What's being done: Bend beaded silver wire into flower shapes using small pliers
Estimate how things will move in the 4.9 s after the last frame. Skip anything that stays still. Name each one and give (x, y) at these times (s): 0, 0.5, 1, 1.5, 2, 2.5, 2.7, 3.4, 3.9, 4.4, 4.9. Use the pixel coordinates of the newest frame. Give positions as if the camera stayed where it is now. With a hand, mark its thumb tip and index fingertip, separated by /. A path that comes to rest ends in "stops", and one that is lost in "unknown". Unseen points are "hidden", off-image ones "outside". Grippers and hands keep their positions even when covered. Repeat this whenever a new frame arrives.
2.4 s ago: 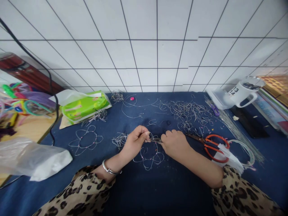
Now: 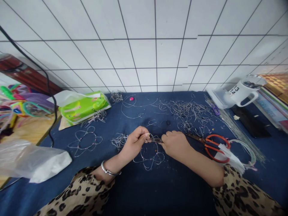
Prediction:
right hand: (161, 143)/(166, 142) (161, 143)/(166, 142) (161, 143)/(166, 142) (161, 143)/(166, 142) (163, 139)/(169, 140) (158, 144)/(160, 146) (159, 140)/(159, 141) stops

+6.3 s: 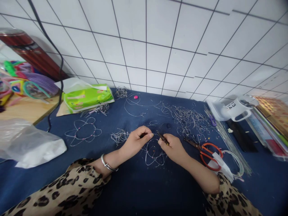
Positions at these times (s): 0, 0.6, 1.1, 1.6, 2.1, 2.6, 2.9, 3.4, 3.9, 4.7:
right hand: (161, 141)/(163, 145) (161, 140)/(160, 143) (160, 141)/(160, 144) (159, 141)/(160, 144) (159, 139)/(160, 142) (160, 141)/(160, 144) (159, 140)/(160, 143) (159, 139)/(159, 142) (159, 140)/(159, 143) (157, 143)/(157, 140)

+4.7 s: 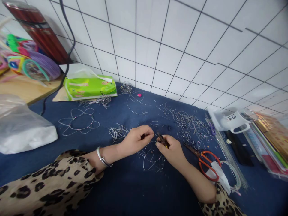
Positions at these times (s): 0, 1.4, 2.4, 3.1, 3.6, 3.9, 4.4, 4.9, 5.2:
left hand: (152, 135)/(152, 138) (153, 134)/(153, 136) (155, 135)/(158, 135) (153, 134)/(154, 136) (153, 135)/(154, 137) (153, 134)/(153, 136) (154, 136)/(155, 139) (152, 132)/(151, 134) (152, 131)/(151, 134)
right hand: (159, 144)/(158, 141) (160, 143)/(159, 140) (162, 141)/(161, 143) (162, 141)/(162, 142) (160, 144)/(159, 142) (162, 143)/(160, 142) (159, 144)/(158, 142) (163, 140)/(162, 142) (169, 142)/(168, 142)

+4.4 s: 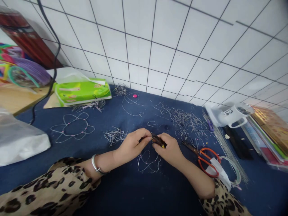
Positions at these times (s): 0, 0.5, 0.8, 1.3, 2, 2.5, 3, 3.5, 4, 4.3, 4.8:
beaded silver wire flower: (148, 155) (147, 152) (147, 151) (147, 151) (147, 151) (147, 151) (148, 149) (149, 150) (148, 148) (146, 147) (140, 157)
small yellow-handled pliers: (159, 141) (163, 139) (162, 141) (161, 141) (161, 141) (161, 141) (162, 140) (163, 140) (164, 140) (168, 137) (159, 183)
left hand: (150, 137)/(151, 140) (147, 133)/(147, 136) (147, 132)/(146, 135) (148, 134)/(148, 136) (148, 136)/(149, 137) (146, 133)/(148, 136) (146, 131)/(148, 133) (148, 134)/(149, 134) (149, 135)/(150, 137) (145, 130)/(146, 132) (140, 136)/(142, 138)
right hand: (156, 145)/(154, 142) (159, 141)/(159, 143) (166, 141)/(166, 142) (165, 143)/(166, 144) (165, 142)/(166, 143) (165, 141)/(165, 142) (166, 141)/(166, 142) (170, 142)/(169, 143) (170, 141)/(169, 143) (167, 140)/(170, 143) (158, 178)/(142, 201)

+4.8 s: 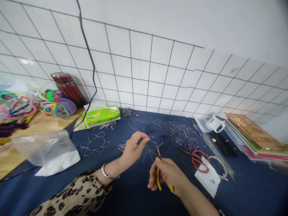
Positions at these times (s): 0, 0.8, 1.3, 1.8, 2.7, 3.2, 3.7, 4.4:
beaded silver wire flower: (148, 150) (152, 161) (154, 164) (155, 165) (152, 165) (148, 166) (147, 166) (145, 166)
small yellow-handled pliers: (160, 161) (154, 175) (156, 176) (156, 174) (154, 172) (159, 166) (159, 162) (156, 160)
left hand: (147, 138)/(148, 140) (142, 153)/(143, 154) (143, 158)/(145, 157) (142, 160)/(147, 159) (142, 155)/(145, 155) stops
right hand: (159, 157)/(152, 173) (157, 164)/(145, 188) (160, 164)/(148, 195) (159, 164)/(148, 191) (156, 168)/(149, 191) (157, 168)/(162, 171) (158, 164)/(164, 164) (156, 161)/(162, 161)

